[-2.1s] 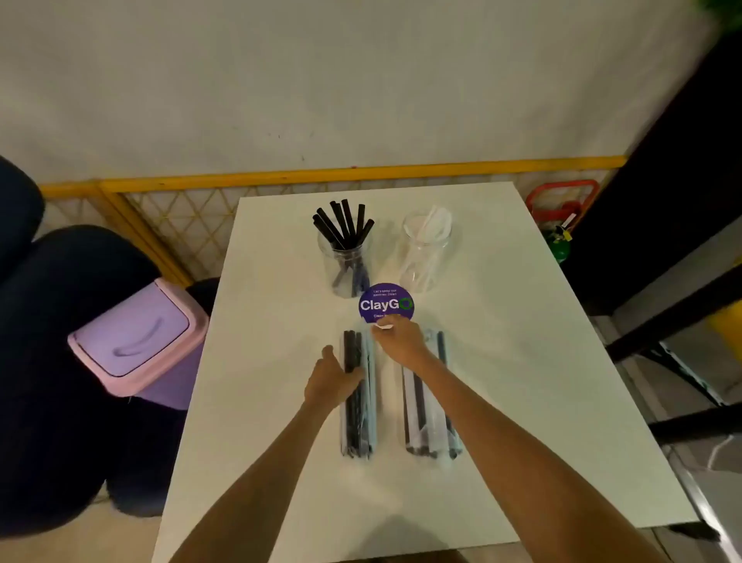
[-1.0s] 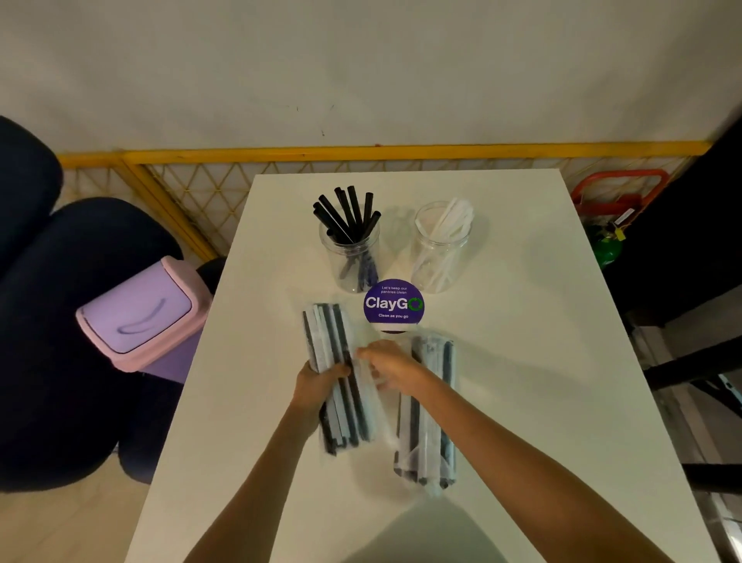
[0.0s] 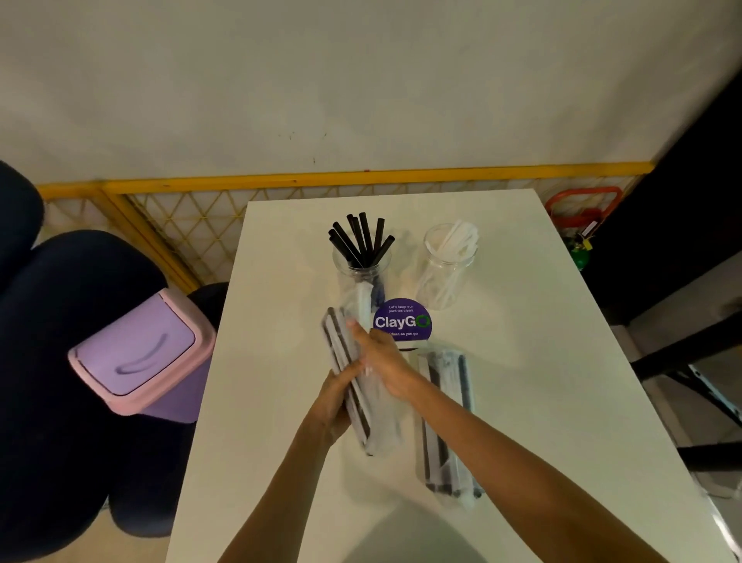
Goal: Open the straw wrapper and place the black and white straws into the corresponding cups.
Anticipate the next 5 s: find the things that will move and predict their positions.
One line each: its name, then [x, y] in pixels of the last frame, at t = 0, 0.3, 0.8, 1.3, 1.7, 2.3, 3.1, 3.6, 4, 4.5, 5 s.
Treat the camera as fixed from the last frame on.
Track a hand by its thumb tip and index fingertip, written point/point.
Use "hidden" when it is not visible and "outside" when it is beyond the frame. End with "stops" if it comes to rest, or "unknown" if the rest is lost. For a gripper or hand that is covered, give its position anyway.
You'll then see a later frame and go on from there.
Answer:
clear plastic bag of black and white straws: [361, 377] [345, 363] [337, 370] [357, 367] [351, 373] [337, 384] [323, 395] [329, 407] [328, 376] [329, 384] [320, 386]
left hand: [371, 363]/[373, 355] [350, 372]/[351, 357] [332, 390]/[331, 372] [356, 382]/[345, 381] [327, 319]/[337, 334] [297, 354]/[302, 350] [336, 349]/[312, 343] [269, 390]/[272, 392] [276, 379]/[273, 367] [280, 379]/[283, 387] [282, 380]/[282, 398]
right hand: [341, 323]/[343, 341] [387, 302]/[387, 310] [404, 269]/[402, 297] [408, 271]/[388, 284] [349, 304]/[353, 307] [356, 308]/[356, 311] [338, 307]/[345, 320] [385, 319]/[375, 320] [371, 341]/[368, 350] [380, 328]/[380, 342] [373, 327]/[365, 334]

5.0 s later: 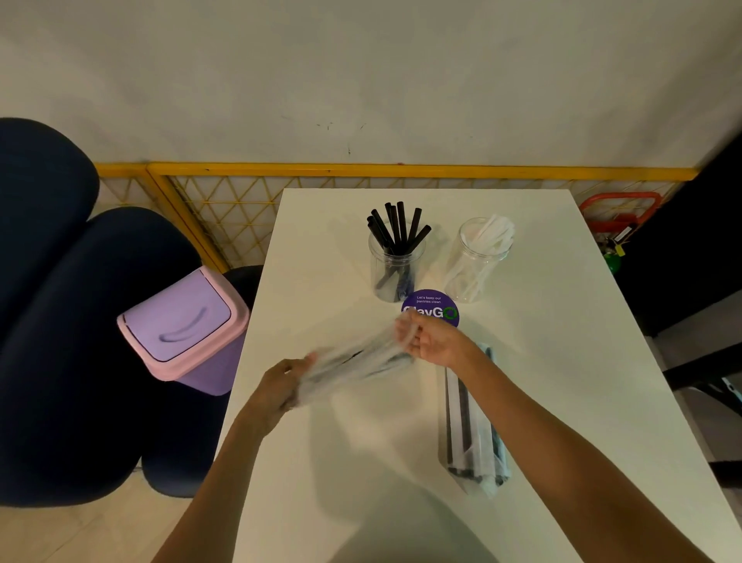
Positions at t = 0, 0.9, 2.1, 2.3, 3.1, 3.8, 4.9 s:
clear plastic bag of black and white straws: [354, 363] [346, 370] [371, 381] [373, 379] [380, 402] [386, 398] [386, 398]
bunch of black and white straws: hidden hidden hidden hidden [379, 346] [446, 307] [525, 312]
left hand: [317, 355]/[317, 372] [281, 360]/[285, 361] [387, 364]/[396, 373] [394, 367]/[393, 381] [404, 307]/[395, 329] [449, 241]/[450, 261] [502, 267]/[499, 274]
right hand: [406, 312]/[398, 319] [391, 322]/[381, 327] [412, 317]/[403, 309] [420, 317]/[410, 307] [426, 328]/[418, 328] [425, 302]/[427, 325] [517, 301]/[508, 310]

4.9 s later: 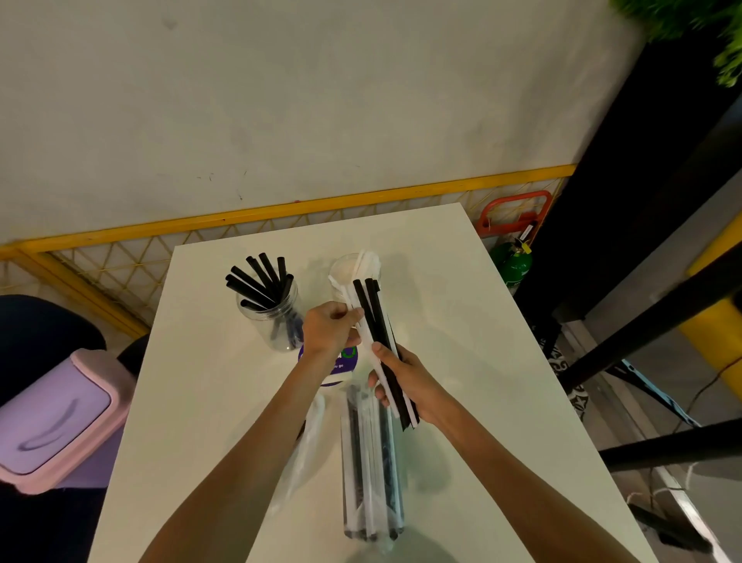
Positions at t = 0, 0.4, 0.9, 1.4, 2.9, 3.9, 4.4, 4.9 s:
bunch of black and white straws: [385, 352] [410, 331] [403, 326] [387, 324] [314, 333] [344, 335] [344, 338] [331, 331]
white wrapped straw: [364, 333] [320, 224] [352, 271] hidden hidden hidden hidden hidden
black straw: hidden hidden hidden hidden hidden [338, 337] [247, 234] [246, 269]
left hand: [359, 308]/[356, 317] [304, 192]/[277, 165] [345, 248]/[346, 229] [339, 253]/[334, 238] [243, 260]/[246, 239] [321, 273]/[325, 280] [194, 184]/[191, 184] [229, 228]/[225, 206]
right hand: [372, 344]/[367, 353] [393, 327]/[395, 334] [389, 317]/[379, 322] [374, 314]/[361, 317] [303, 322]/[287, 330] [328, 325]/[319, 341] [326, 331]/[313, 340] [316, 324]/[301, 320]

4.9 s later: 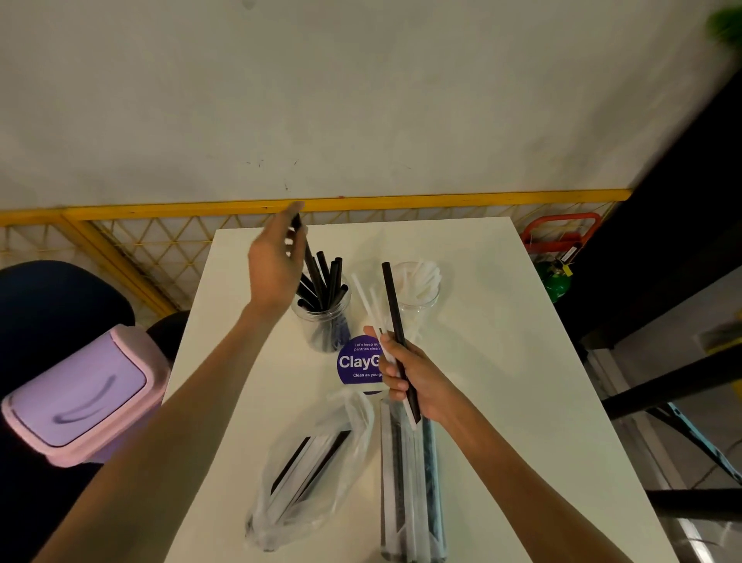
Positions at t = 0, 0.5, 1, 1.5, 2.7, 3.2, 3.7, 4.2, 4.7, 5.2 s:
bunch of black and white straws: [394, 345] [386, 345] [381, 350] [385, 354] [383, 343] [396, 352] [395, 284] [413, 275] hidden hidden
black straw: [313, 269] [318, 292] hidden hidden hidden hidden hidden hidden hidden hidden
black straw: [400, 341] [391, 344] [385, 347] [322, 237] [325, 287] hidden hidden hidden hidden hidden
left hand: [302, 225]/[299, 202] [308, 278]/[310, 266] [372, 274]/[366, 290] [283, 175]/[285, 183] [318, 264]/[314, 243] [374, 284]/[371, 266] [374, 231]/[365, 209] [414, 231]/[418, 207] [420, 282]/[420, 274] [383, 286]/[382, 269]
right hand: [380, 336]/[363, 329] [368, 342]/[355, 331] [365, 347]/[345, 340] [384, 339]/[364, 353] [379, 333]/[361, 330] [388, 332]/[367, 329] [424, 319]/[397, 327] [435, 322]/[413, 329] [438, 314]/[414, 321] [394, 334]/[385, 335]

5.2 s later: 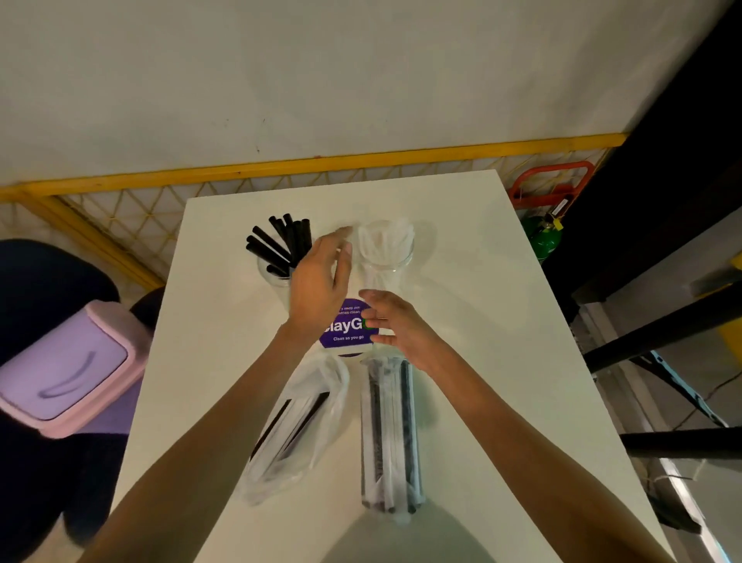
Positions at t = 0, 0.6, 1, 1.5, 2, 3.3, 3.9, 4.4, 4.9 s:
bunch of black and white straws: hidden hidden hidden hidden [299, 406] [271, 335] [313, 352] [344, 349] [393, 337]
left hand: [346, 245]/[347, 228] [298, 406]/[298, 397] [308, 415]/[301, 401] [313, 405]/[304, 390] [294, 409]/[289, 417] [274, 288]/[280, 303] [319, 287]/[324, 296] [353, 275]/[344, 297] [377, 285]/[374, 288]
right hand: [363, 295]/[357, 296] [321, 372]/[314, 358] [333, 371]/[329, 357] [325, 367]/[329, 358] [311, 359]/[321, 345] [272, 330]/[274, 348] [290, 374]/[307, 385] [318, 360]/[324, 369] [371, 328]/[366, 347]

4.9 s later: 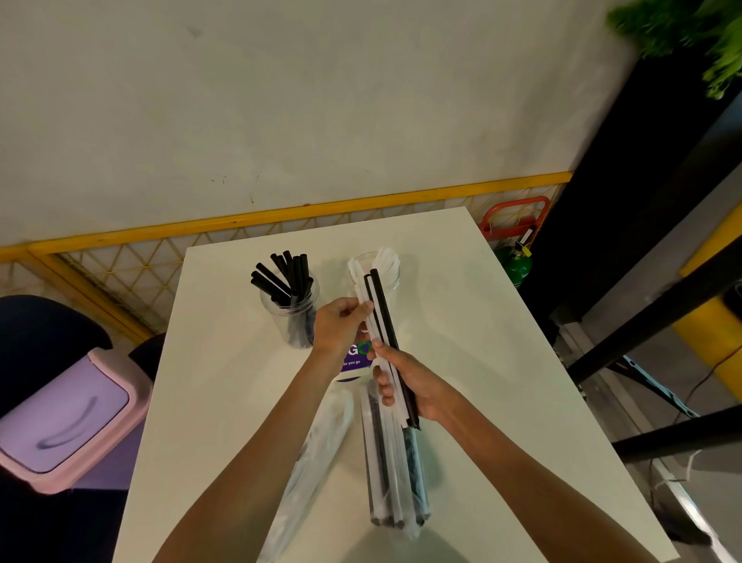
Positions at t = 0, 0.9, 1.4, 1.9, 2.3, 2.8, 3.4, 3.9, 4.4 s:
bunch of black and white straws: [388, 348] [438, 327] [434, 318] [423, 313] [420, 322] [422, 317] [433, 311] [429, 311] [426, 310]
white wrapped straw: [374, 337] [357, 235] [375, 270] hidden hidden hidden hidden hidden hidden
white wrapped straw: hidden hidden hidden hidden [407, 319] [408, 314] [371, 219] [378, 253] hidden
left hand: [371, 304]/[369, 307] [340, 198]/[313, 163] [374, 239]/[372, 218] [381, 258]/[379, 247] [400, 287]/[402, 290] [400, 278]/[399, 278] [366, 186]/[354, 148] [382, 220]/[374, 195] [379, 257]/[378, 247]
right hand: [369, 340]/[365, 359] [416, 331]/[410, 333] [419, 307]/[401, 317] [411, 301]/[390, 307] [404, 314]/[384, 317] [408, 312]/[397, 321] [418, 309]/[403, 304] [412, 303]/[396, 302] [410, 302]/[394, 302]

